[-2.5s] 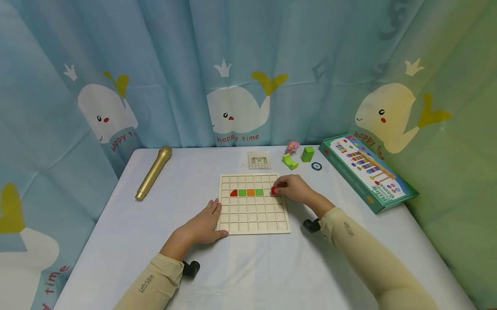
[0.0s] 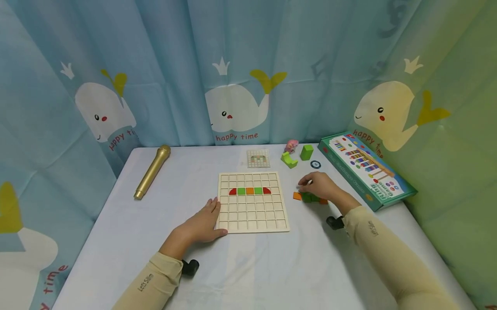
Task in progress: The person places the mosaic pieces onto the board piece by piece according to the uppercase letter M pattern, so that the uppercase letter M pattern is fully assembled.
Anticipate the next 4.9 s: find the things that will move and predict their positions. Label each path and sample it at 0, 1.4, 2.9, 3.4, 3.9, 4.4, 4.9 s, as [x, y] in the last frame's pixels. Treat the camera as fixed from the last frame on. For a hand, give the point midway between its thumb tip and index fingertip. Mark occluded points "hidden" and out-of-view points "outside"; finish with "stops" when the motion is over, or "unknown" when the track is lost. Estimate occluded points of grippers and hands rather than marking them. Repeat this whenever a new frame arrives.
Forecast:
green square tile: hidden [300, 188] [260, 191] [249, 193] [239, 196] [234, 197] [233, 199]
right hand: [308, 188] [309, 188] [270, 187] [258, 190] [249, 193] [243, 195] [241, 198]

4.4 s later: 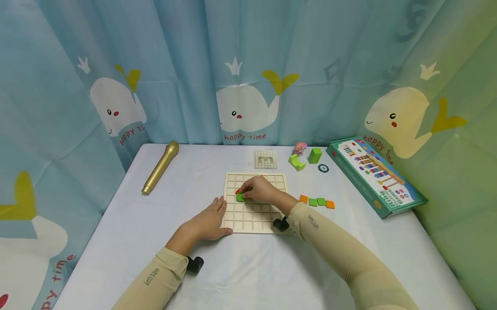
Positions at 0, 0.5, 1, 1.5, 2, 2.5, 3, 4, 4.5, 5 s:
orange square tile: [304, 199] [304, 199] [304, 199] hidden hidden hidden hidden [302, 198] [299, 199] [291, 197]
right hand: [249, 195] [248, 198] [251, 197] [268, 193] [285, 192] [300, 194] [309, 196] [312, 199] [310, 198] [301, 195]

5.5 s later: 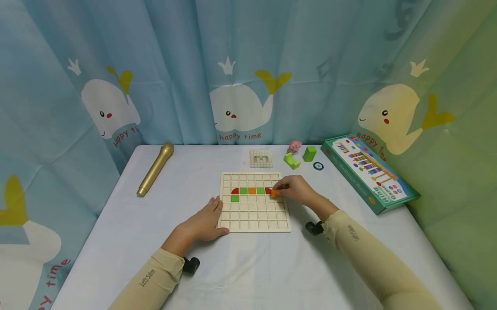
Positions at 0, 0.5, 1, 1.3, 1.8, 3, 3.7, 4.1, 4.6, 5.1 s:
orange square tile: [274, 194] [261, 196] [251, 198] [245, 200] [238, 204] stops
right hand: [284, 192] [272, 193] [260, 196] [254, 198] [247, 202] [244, 205] [260, 198] [273, 196] [293, 194] [306, 194]

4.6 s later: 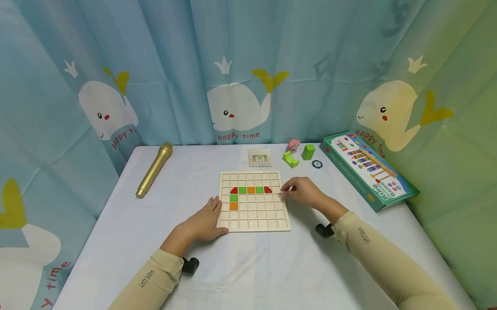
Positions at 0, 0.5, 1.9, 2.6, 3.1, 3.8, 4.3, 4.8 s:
green square tile: hidden hidden [307, 196] [299, 195] [286, 192] [272, 192] [263, 194] [255, 196]
right hand: [292, 193] [305, 193] [313, 198] [309, 194] [296, 190] [281, 190] [272, 191] [265, 193]

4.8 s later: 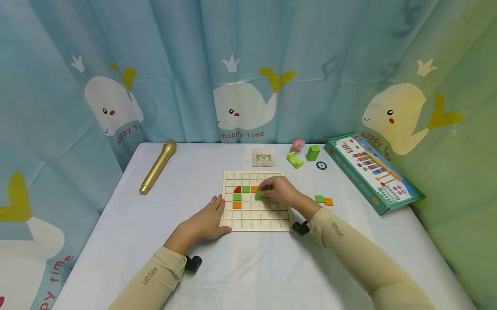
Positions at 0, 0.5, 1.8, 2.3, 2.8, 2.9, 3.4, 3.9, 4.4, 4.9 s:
right hand: [269, 193] [264, 195] [267, 197] [280, 193] [293, 191] [297, 191] [311, 191] [323, 193] [327, 197] [327, 199]

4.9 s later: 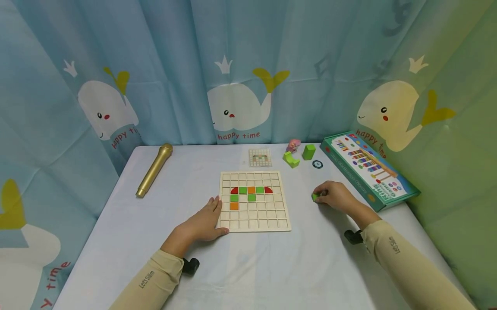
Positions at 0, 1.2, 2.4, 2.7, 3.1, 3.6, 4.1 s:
green square tile: [315, 196] [296, 195] [272, 196] stops
right hand: [324, 197] [307, 192] [281, 193] [278, 194] [278, 196] [278, 196] [288, 193]

